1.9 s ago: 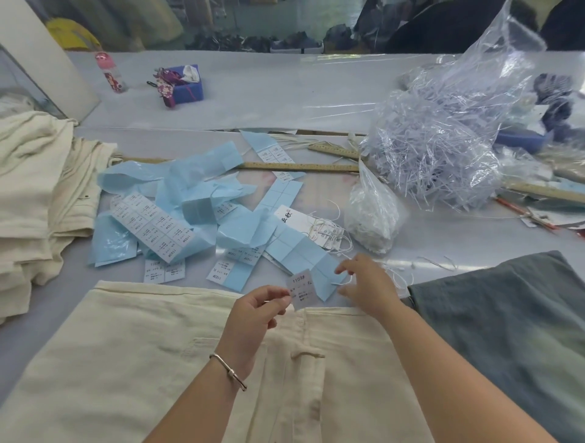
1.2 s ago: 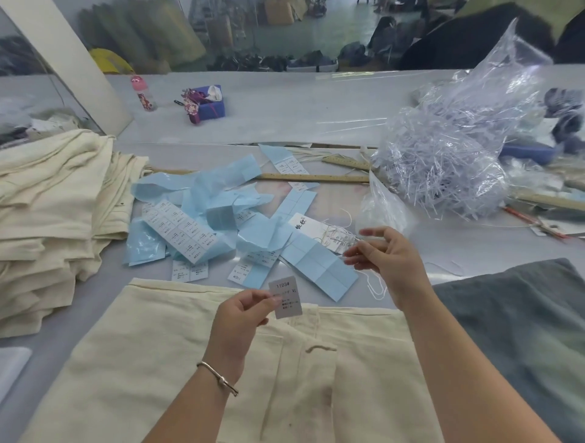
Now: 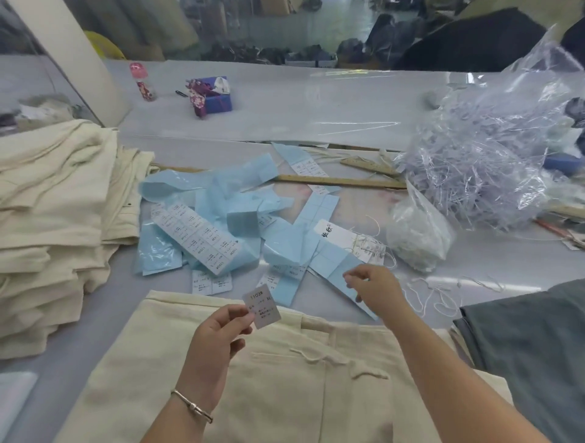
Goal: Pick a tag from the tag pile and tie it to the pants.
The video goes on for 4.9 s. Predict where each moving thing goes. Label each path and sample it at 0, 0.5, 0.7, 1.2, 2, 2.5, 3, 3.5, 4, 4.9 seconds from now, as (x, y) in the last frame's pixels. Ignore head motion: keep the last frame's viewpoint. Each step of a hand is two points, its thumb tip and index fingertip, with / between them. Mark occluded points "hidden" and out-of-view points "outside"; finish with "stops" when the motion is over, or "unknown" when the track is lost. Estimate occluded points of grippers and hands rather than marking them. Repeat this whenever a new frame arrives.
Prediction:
small white size sticker: (261, 306) (302, 280) (306, 268) (304, 230) (323, 168) (306, 164) (280, 155) (291, 216) (295, 293) (339, 384)
white hang tag with black characters: (349, 241) (349, 241) (337, 236) (335, 235) (340, 222) (340, 230) (353, 229) (348, 333) (355, 350) (335, 348)
left hand: (251, 315)/(250, 310) (297, 291)/(295, 286) (301, 277)/(299, 272) (310, 259)/(303, 236) (351, 210)/(322, 173) (334, 200)/(305, 169) (332, 199)/(282, 160) (339, 303)/(293, 221) (284, 323)/(283, 304) (339, 413)/(322, 399)
right hand: (348, 275)/(345, 279) (326, 230)/(337, 223) (326, 231)/(334, 222) (331, 231)/(333, 221) (349, 227)/(346, 210) (358, 220)/(361, 198) (356, 205)/(348, 206) (344, 355)/(352, 297) (349, 411)/(374, 319) outside/(362, 306)

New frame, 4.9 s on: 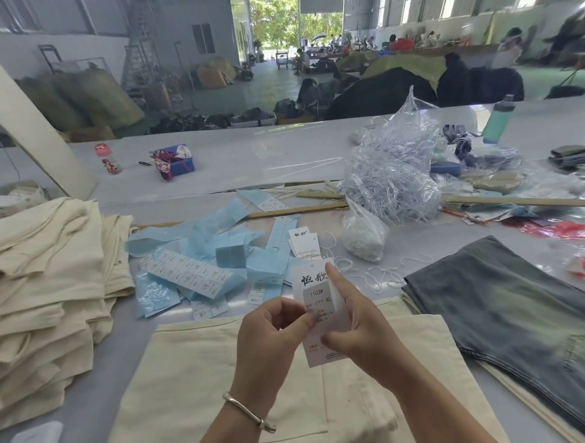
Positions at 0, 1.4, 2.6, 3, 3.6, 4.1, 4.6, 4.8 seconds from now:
small white size sticker: (319, 300) (332, 300) (271, 347) (251, 347) (270, 351) (295, 362) (306, 371) (326, 360)
white hang tag with black characters: (319, 312) (332, 309) (276, 344) (254, 344) (268, 349) (293, 359) (304, 371) (325, 362)
thin white tag string: (300, 339) (300, 339) (300, 339) (296, 339) (293, 315) (293, 311) (304, 316) (298, 319)
left hand: (322, 313)/(312, 312) (341, 322)/(308, 274) (276, 320)/(276, 329) (250, 323)/(252, 330) (259, 333)/(254, 322) (287, 321)/(293, 314) (306, 325)/(310, 323) (279, 310)/(304, 319)
right hand: (331, 341)/(324, 262) (328, 307)/(335, 265) (377, 328)/(377, 321) (301, 333)/(298, 322) (298, 317)/(297, 322) (297, 314)/(297, 311) (307, 318)/(310, 312) (306, 320)/(313, 311)

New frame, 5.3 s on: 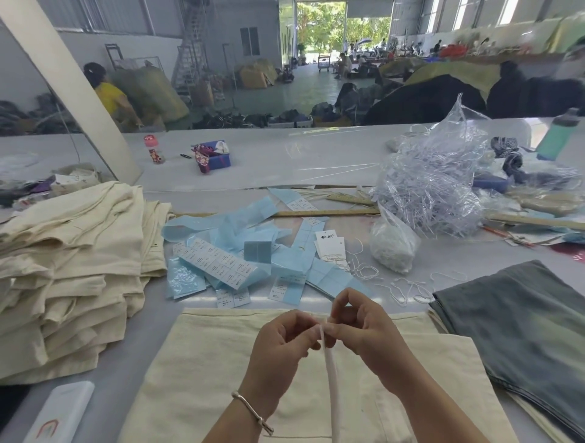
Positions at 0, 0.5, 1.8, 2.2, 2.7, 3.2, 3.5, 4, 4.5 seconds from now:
white hang tag with black characters: (331, 375) hidden (466, 352) (466, 352) (466, 352) (454, 351) (449, 352) (423, 353) (409, 352)
thin white tag string: (323, 325) (343, 320) (375, 345) (366, 333) (363, 335) (391, 342) (391, 344) (393, 331) (394, 329)
left hand: (321, 330)/(321, 332) (335, 318)/(336, 323) (364, 339)/(362, 343) (355, 335)/(360, 339) (358, 335)/(357, 339) (351, 319)/(354, 326) (369, 324)/(371, 324) (383, 334)/(387, 337) (388, 330)/(388, 338)
right hand: (325, 327)/(336, 319) (345, 325)/(340, 304) (378, 351)/(377, 355) (366, 339)/(367, 337) (360, 342)/(360, 336) (414, 357)/(410, 341) (408, 357)/(407, 353) (395, 343)/(396, 341) (391, 336)/(389, 331)

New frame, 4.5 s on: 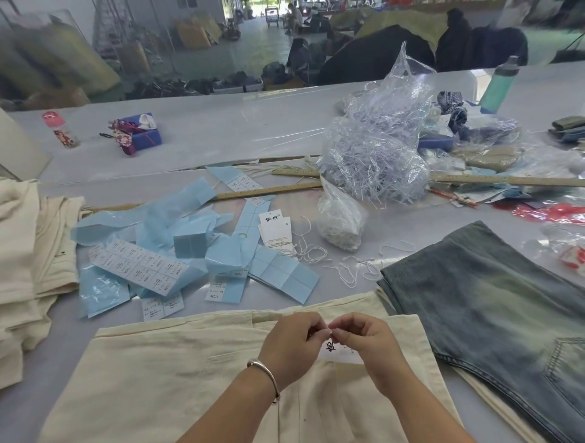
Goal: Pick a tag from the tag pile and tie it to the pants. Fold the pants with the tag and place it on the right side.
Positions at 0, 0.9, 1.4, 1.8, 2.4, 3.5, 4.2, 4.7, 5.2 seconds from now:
thin white tag string: (330, 332) (331, 334) (303, 345) hidden hidden hidden hidden hidden hidden
beige pants: (251, 379) (251, 379) (251, 379) (258, 392) (263, 418) outside (467, 439) stops
left hand: (328, 327)/(327, 339) (334, 332)/(321, 339) (285, 340)/(277, 339) (123, 407)/(55, 392) (155, 345)/(145, 358) (503, 326)/(480, 301) (199, 284)/(199, 284) outside outside
right hand: (332, 333)/(329, 329) (331, 333)/(329, 308) (323, 338)/(312, 315) (257, 375)/(269, 300) (341, 410)/(338, 379) outside (293, 277)/(296, 285) outside outside

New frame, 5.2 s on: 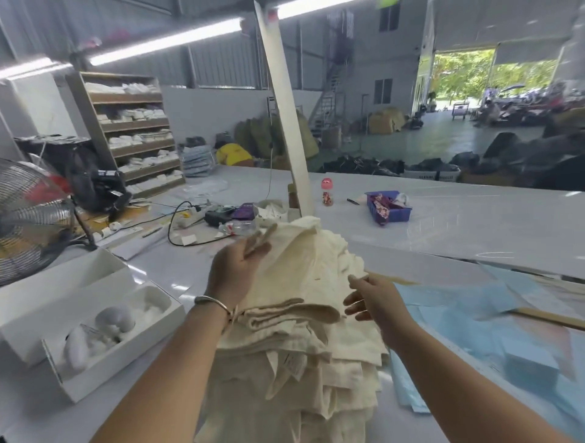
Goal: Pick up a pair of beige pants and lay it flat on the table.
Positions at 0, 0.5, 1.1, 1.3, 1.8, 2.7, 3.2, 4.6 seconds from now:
beige pants: (288, 274) (297, 315) (312, 333) (306, 332) (304, 354) outside hidden hidden
left hand: (267, 240)/(261, 239) (299, 307)/(296, 312) (239, 287)/(243, 287) (212, 309)/(212, 310) (218, 321)/(239, 315) unknown
right hand: (350, 279)/(349, 290) (310, 279)/(305, 278) (386, 252)/(345, 255) (372, 271)/(364, 274) (370, 302)/(349, 298) unknown

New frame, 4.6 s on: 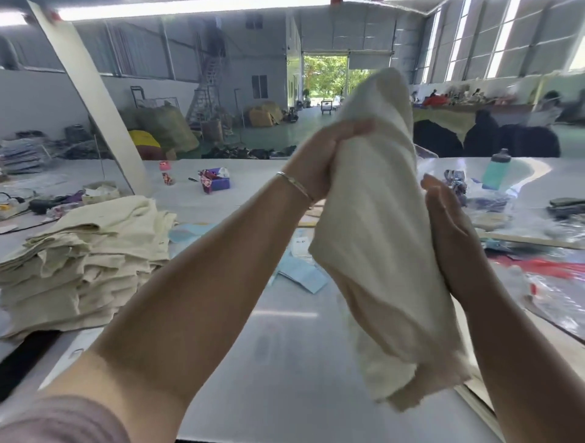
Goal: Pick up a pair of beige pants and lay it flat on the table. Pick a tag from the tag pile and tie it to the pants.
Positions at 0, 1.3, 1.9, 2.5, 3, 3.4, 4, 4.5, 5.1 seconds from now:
beige pants: (388, 242) (257, 366) (244, 361) (239, 361) (239, 364) (240, 365) (222, 330) stops
folded blue sticker sheet: hidden (189, 262) (189, 262) (189, 262) (189, 262) (189, 262) (189, 262) (189, 257) (183, 244)
left hand: (371, 134)/(377, 145) (259, 339)/(269, 328) (299, 321)/(301, 328) (311, 311)/(312, 320) (301, 318)/(308, 318) (304, 319)/(308, 320) (199, 287)/(203, 285) (195, 261)/(181, 258) (171, 264)/(180, 247)
right hand: (432, 187)/(418, 176) (340, 339)/(353, 341) (333, 324)/(333, 316) (323, 321)/(317, 315) (320, 313)/(316, 307) (323, 310)/(320, 305) (240, 284)/(232, 280) (201, 270)/(196, 268) (189, 222)/(183, 237)

